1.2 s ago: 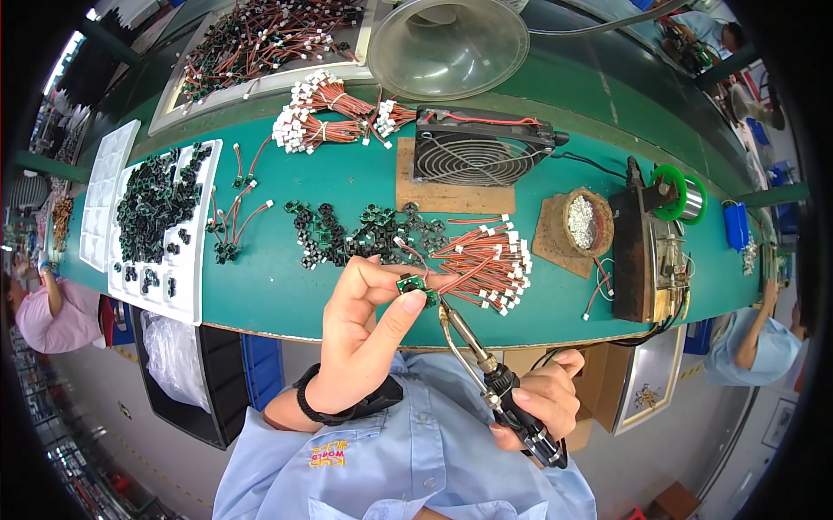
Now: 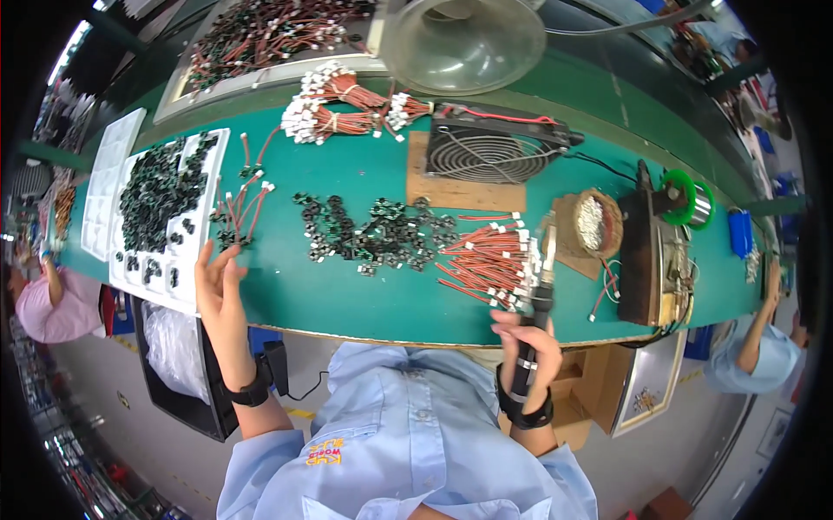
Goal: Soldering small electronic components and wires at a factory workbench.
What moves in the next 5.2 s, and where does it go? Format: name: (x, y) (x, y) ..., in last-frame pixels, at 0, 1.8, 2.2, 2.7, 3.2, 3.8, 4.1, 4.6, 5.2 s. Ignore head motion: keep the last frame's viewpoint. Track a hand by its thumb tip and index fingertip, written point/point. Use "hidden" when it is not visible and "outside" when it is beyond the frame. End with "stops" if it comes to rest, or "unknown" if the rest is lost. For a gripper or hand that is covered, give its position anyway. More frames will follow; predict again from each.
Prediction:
black soldering iron with solder feed tube: (540, 305) (562, 272) (571, 284) (572, 276) (564, 291) (527, 304) (540, 314) (529, 316) (598, 314)
left hand: (234, 262)/(226, 244) (445, 262)/(446, 246) (449, 283)/(442, 268) (448, 285)/(441, 278) (448, 305)/(456, 291) (445, 327)/(439, 323) (474, 333)/(474, 329) (478, 339)/(489, 332) (464, 339)/(471, 328)
right hand: (502, 331)/(516, 325) (540, 313)/(550, 296) (548, 315)/(557, 305) (551, 307)/(560, 298) (518, 329)/(547, 321) (488, 341)/(509, 332) (516, 350)/(532, 341) (510, 350)/(525, 345) (538, 349)/(577, 343)

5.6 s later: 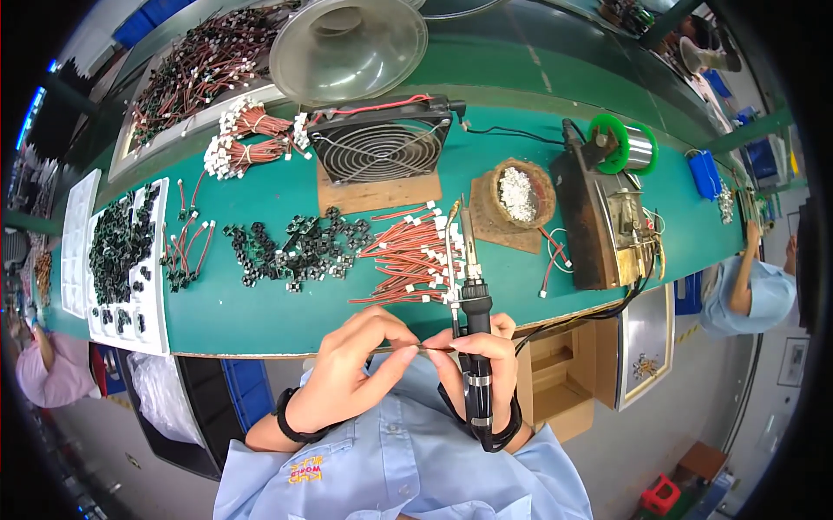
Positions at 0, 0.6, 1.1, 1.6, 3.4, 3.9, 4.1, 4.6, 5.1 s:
black soldering iron with solder feed tube: (476, 305) (480, 303) (475, 308) (506, 286) (503, 251) (491, 247) (497, 250) (502, 251) (495, 248)
red and black wire with white connector: (422, 346) (427, 344) (428, 341) (468, 327) hidden hidden hidden hidden hidden
left hand: (406, 350)/(407, 344) (414, 346)/(407, 340) (414, 344)/(409, 337) (318, 282)/(325, 237) (224, 234)/(221, 224) unknown
right hand: (432, 349)/(459, 341) (431, 348)/(459, 341) (434, 348)/(447, 341) (458, 328)/(484, 319) (471, 282)/(492, 272) (467, 288)/(486, 273) (468, 287)/(492, 273) (469, 283)/(496, 274) (468, 278)/(488, 269)

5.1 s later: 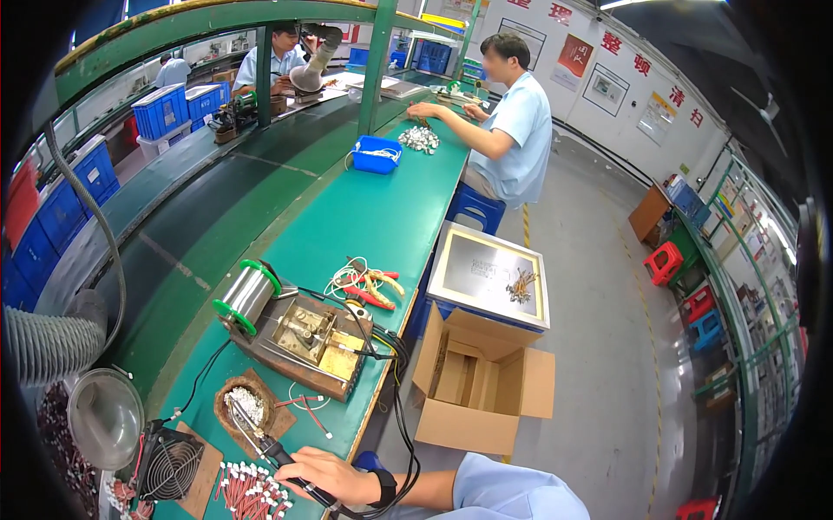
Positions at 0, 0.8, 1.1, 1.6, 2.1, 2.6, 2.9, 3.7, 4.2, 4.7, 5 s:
black soldering iron with solder feed tube: (273, 451) (269, 507) (266, 517) outside outside outside outside (268, 518) (272, 504) (310, 458) (293, 461)
right hand: (287, 479)/(280, 470) outside outside outside outside outside outside outside outside (322, 501)/(316, 480) (308, 495)/(297, 463)

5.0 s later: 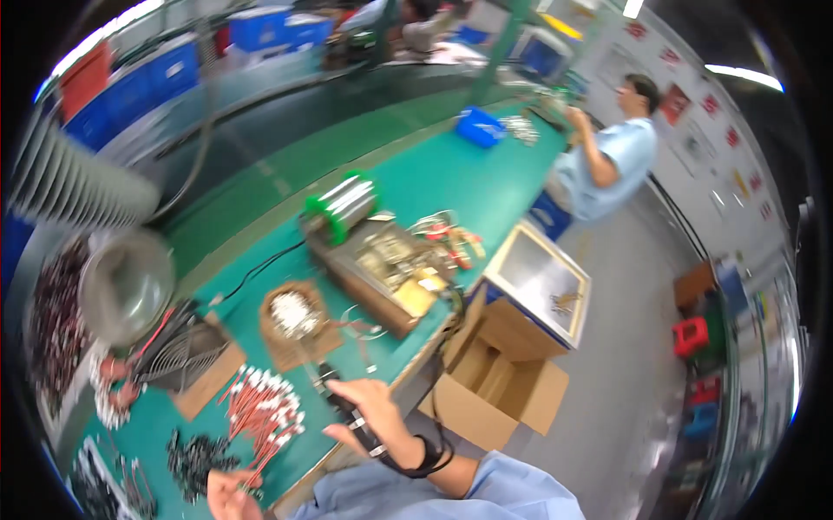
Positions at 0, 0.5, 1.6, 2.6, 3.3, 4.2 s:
black soldering iron with solder feed tube: (331, 383) (322, 386) (321, 389) (323, 413) (339, 424) (337, 480)
small green circuit board: (250, 490) hidden hidden (239, 474) (226, 461) (243, 468)
red and black wire with white connector: (265, 461) (268, 451) (266, 459) (247, 442) (232, 430) (249, 443)
left hand: (245, 489)/(246, 490) (242, 479)/(243, 473) (241, 494)/(240, 487) (228, 472)/(227, 470) (216, 459)/(216, 461) (244, 471)/(232, 470)
right hand: (328, 423)/(336, 386) (322, 411)/(333, 390) (322, 412)/(335, 392) (335, 444)/(342, 411) (352, 458)/(357, 424) (359, 509)/(344, 479)

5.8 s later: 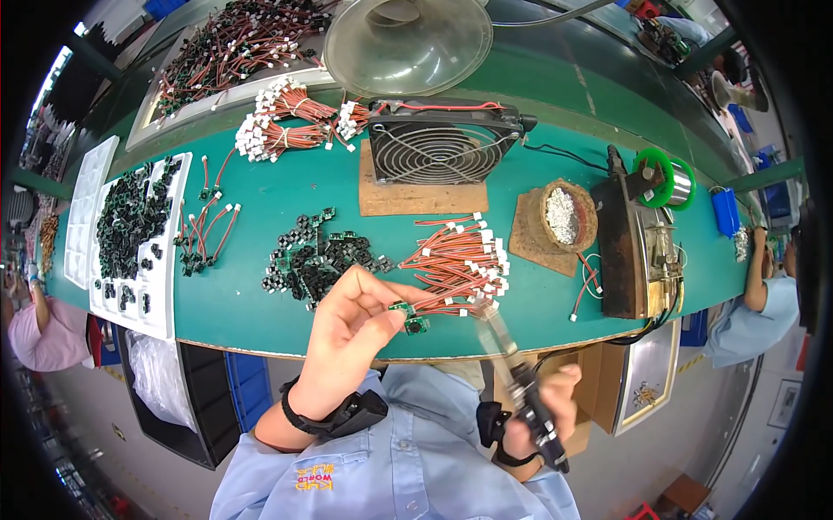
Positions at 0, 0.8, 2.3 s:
black soldering iron with solder feed tube: (521, 380) (499, 287) (499, 320)
small green circuit board: (409, 316) (332, 311) hidden
red and black wire with white connector: (445, 299) (364, 266) (450, 329)
red and black wire with white connector: hidden (435, 311) (448, 361)
left hand: (399, 313)/(389, 304) (324, 314)/(312, 304) (432, 365)/(443, 358)
right hand: (494, 416)/(539, 387) (472, 332)/(474, 313) (460, 367)/(486, 365)

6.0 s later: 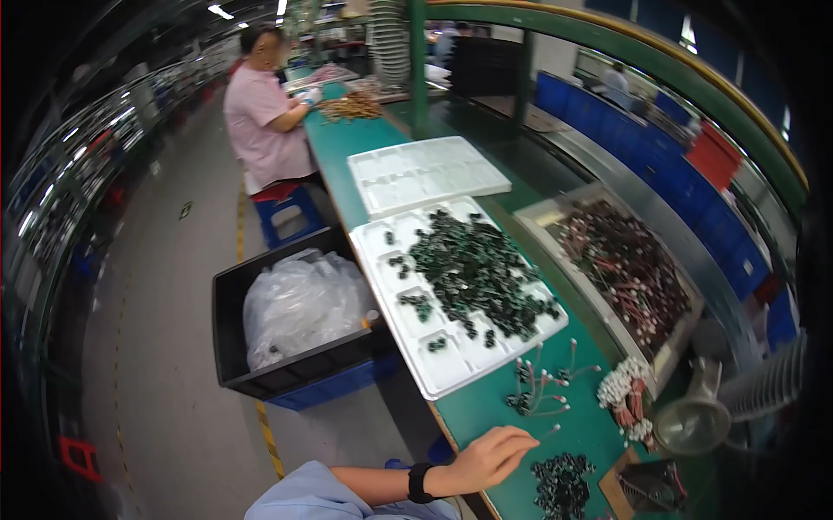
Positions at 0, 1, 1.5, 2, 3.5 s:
left hand: (522, 451)/(534, 440) (506, 420)/(507, 404) (524, 447)/(525, 420) outside outside

